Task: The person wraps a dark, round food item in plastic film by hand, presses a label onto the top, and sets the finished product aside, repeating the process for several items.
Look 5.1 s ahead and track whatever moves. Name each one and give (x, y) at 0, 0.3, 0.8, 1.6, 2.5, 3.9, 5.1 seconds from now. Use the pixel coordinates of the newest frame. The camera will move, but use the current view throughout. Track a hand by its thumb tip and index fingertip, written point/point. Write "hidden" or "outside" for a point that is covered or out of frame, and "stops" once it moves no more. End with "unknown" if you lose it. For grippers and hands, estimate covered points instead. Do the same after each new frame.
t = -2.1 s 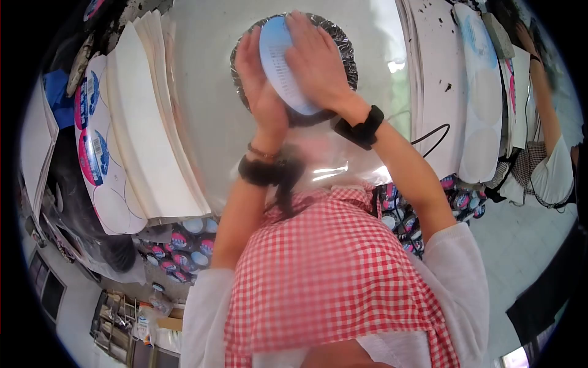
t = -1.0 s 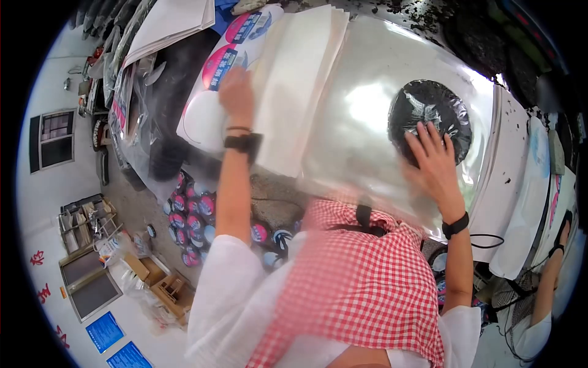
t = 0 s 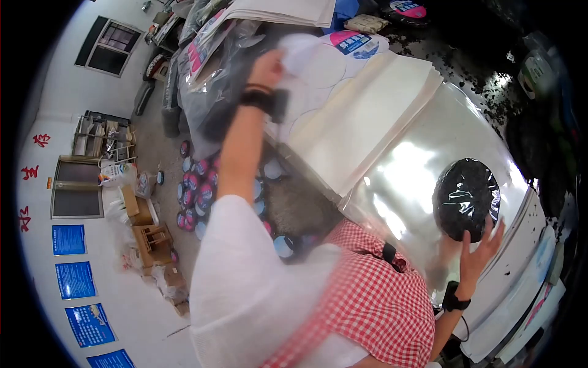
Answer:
round pink and blue label: (299, 52) (208, 16) (478, 189) hidden hidden hidden hidden
clear plastic film sheet: hidden hidden hidden (445, 198) (445, 198) (430, 203) (457, 189)
left hand: (282, 60)/(282, 58) (251, 45)/(243, 42) (452, 205)/(470, 201) (370, 72)/(418, 39) (460, 189)/(453, 161) (390, 211)/(389, 207) (457, 210)/(468, 189)
right hand: (467, 231)/(487, 216) (477, 224)/(496, 217) (469, 220)/(490, 211) (542, 161)/(546, 179) (481, 229)/(492, 234) (446, 209)/(457, 199) (461, 209)/(474, 199)

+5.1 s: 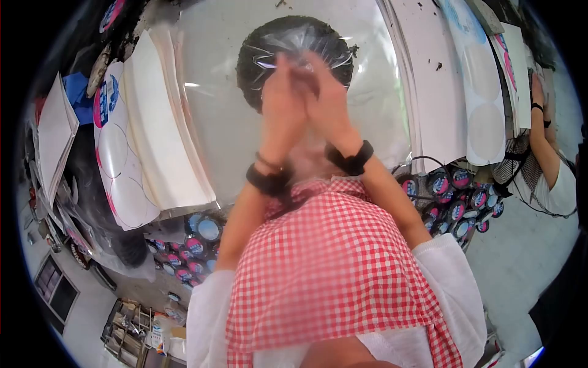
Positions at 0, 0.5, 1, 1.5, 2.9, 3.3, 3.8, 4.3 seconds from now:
clear plastic film sheet: (296, 60) (287, 60) (291, 63) (290, 66) (280, 74) (281, 74) (282, 75) (289, 68)
round light blue label: (462, 17) (462, 17) (462, 17) (462, 17) (464, 18) (466, 21) (463, 13) (356, 57)
left hand: (301, 87)/(287, 59) (293, 74)/(294, 55) (291, 66)/(281, 52) (294, 67)/(283, 56) (307, 56)/(307, 50) (308, 53)/(308, 47) (305, 53)/(306, 45) (303, 57)/(291, 39)
right hand: (299, 84)/(300, 60) (304, 80)/(313, 58) (293, 68)/(299, 32) (290, 67)/(288, 45) (449, 23)/(452, 17) (450, 23)/(456, 20) (456, 16)/(465, 18) (380, 69)/(374, 41)

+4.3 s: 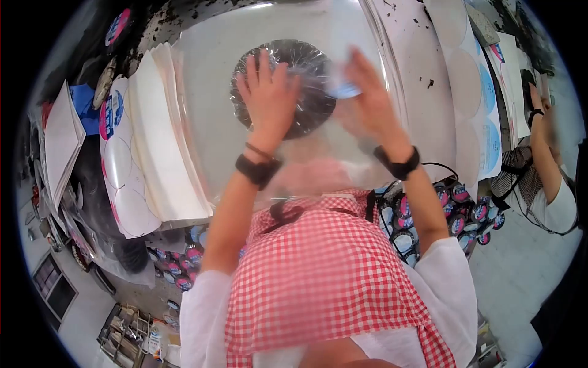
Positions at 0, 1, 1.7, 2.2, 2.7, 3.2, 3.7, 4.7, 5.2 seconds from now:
round dark seaweed cake: (284, 89) (281, 89) (276, 69) (286, 87) (296, 87) (290, 85) (285, 82) hidden hidden
clear plastic film sheet: (284, 89) (281, 89) (276, 69) (286, 87) (296, 87) (290, 85) (285, 82) hidden hidden
round light blue label: (342, 81) (271, 84) (183, 105) hidden hidden hidden hidden hidden hidden
round pink and blue label: (111, 114) (111, 114) (111, 114) (110, 114) (63, 177) (269, 68) (283, 74) hidden hidden
round dark seaweed cake: outside outside outside outside outside hidden hidden outside (295, 105)
left hand: (293, 81)/(281, 64) (223, 98)/(216, 72) (218, 92)/(214, 81) (125, 111)/(122, 111) (62, 192)/(64, 184) (265, 108)/(273, 83) (246, 73)/(235, 53) outside (267, 118)/(247, 105)
right hand: (367, 90)/(360, 64) (254, 92)/(252, 64) (287, 105)/(292, 70) (272, 116)/(269, 78) (336, 101)/(353, 68) (315, 99)/(327, 68) (328, 95)/(330, 64) outside (326, 104)/(345, 79)

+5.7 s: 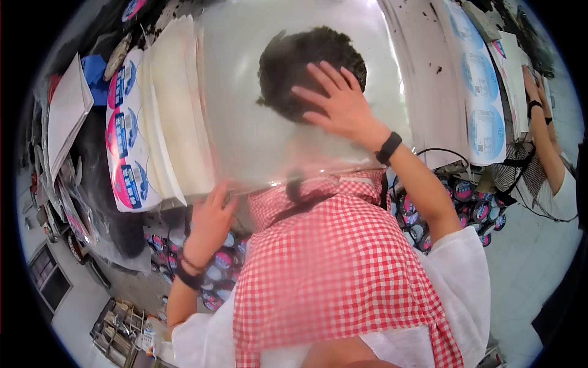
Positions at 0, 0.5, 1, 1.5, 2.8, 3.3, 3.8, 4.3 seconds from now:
round dark seaweed cake: (311, 75) (309, 67) (298, 71) (296, 62) (290, 53) (294, 58) stops
clear plastic film sheet: (303, 92) (304, 93) (299, 94) (300, 75) (291, 63) (295, 73) (295, 82) (292, 86)
left hand: (235, 210)/(237, 188) (271, 155)/(263, 152) (264, 141)/(265, 138) (307, 82)/(284, 58) (285, 69)/(282, 43) (288, 64)/(285, 47) (284, 65)/(286, 45) (306, 61)/(305, 33)
right hand: (307, 113)/(296, 89) (308, 100)/(297, 78) (309, 106)/(309, 98) (316, 87)/(326, 69) (297, 63)/(297, 38) (300, 71)/(295, 54) (294, 67)/(289, 35) (298, 67)/(297, 40)

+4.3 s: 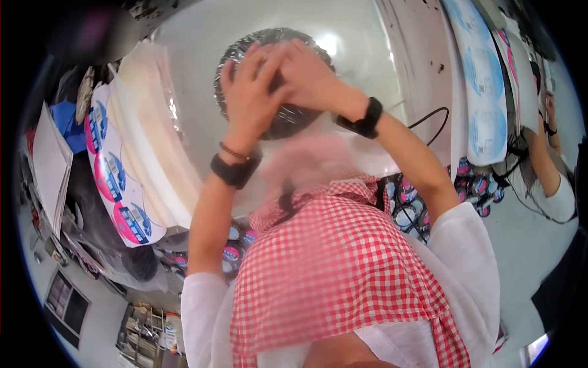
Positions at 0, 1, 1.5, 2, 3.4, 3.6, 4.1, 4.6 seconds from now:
round dark seaweed cake: (276, 84) (282, 81) (285, 82) (280, 82) (274, 80) (275, 80) (292, 93) (292, 93)
clear plastic film sheet: (276, 84) (282, 81) (285, 82) (280, 82) (274, 80) (275, 80) (292, 93) (292, 93)
round light blue label: (488, 132) (491, 133) (486, 126) (475, 90) (272, 79) (273, 75) hidden hidden
left hand: (288, 81)/(282, 48) (288, 71)/(282, 62) (288, 71)/(285, 55) (287, 72)/(279, 58) (190, 106)/(197, 75) (211, 110)/(190, 95) (139, 213)/(128, 215) (147, 214)/(142, 216)
right hand: (279, 87)/(274, 54) (475, 138)/(479, 137) (478, 141)/(481, 138) (438, 124)/(443, 116) (237, 121)/(222, 92) (314, 76)/(339, 39) (300, 129)/(291, 99) unknown

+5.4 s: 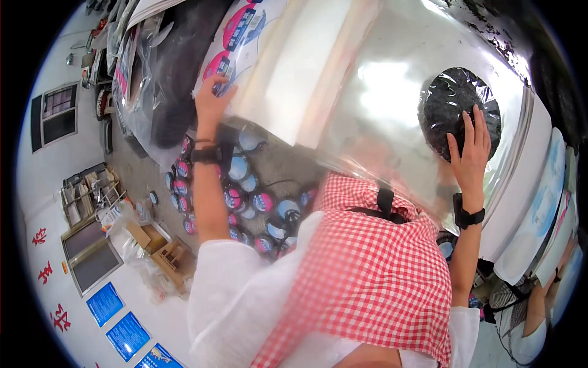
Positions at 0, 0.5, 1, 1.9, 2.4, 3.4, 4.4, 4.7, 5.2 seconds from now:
round dark seaweed cake: (460, 116) (461, 117) (461, 116) (459, 116) (460, 116) (460, 115) (462, 118) (473, 122) (473, 122)
clear plastic film sheet: (460, 116) (461, 117) (461, 116) (459, 116) (460, 116) (460, 115) (462, 118) (473, 122) (473, 122)
round pink and blue label: (219, 74) (214, 75) (218, 72) (215, 77) (214, 76) (216, 78) (89, 57) (416, 102) (534, 184)
left hand: (234, 87)/(225, 80) (217, 85)/(214, 80) (223, 80)/(220, 75) (211, 81)/(213, 78) (234, 83)/(226, 80) (232, 86)/(226, 82) (73, 85)/(75, 78) (375, 91)/(401, 72) (442, 91)/(446, 76)

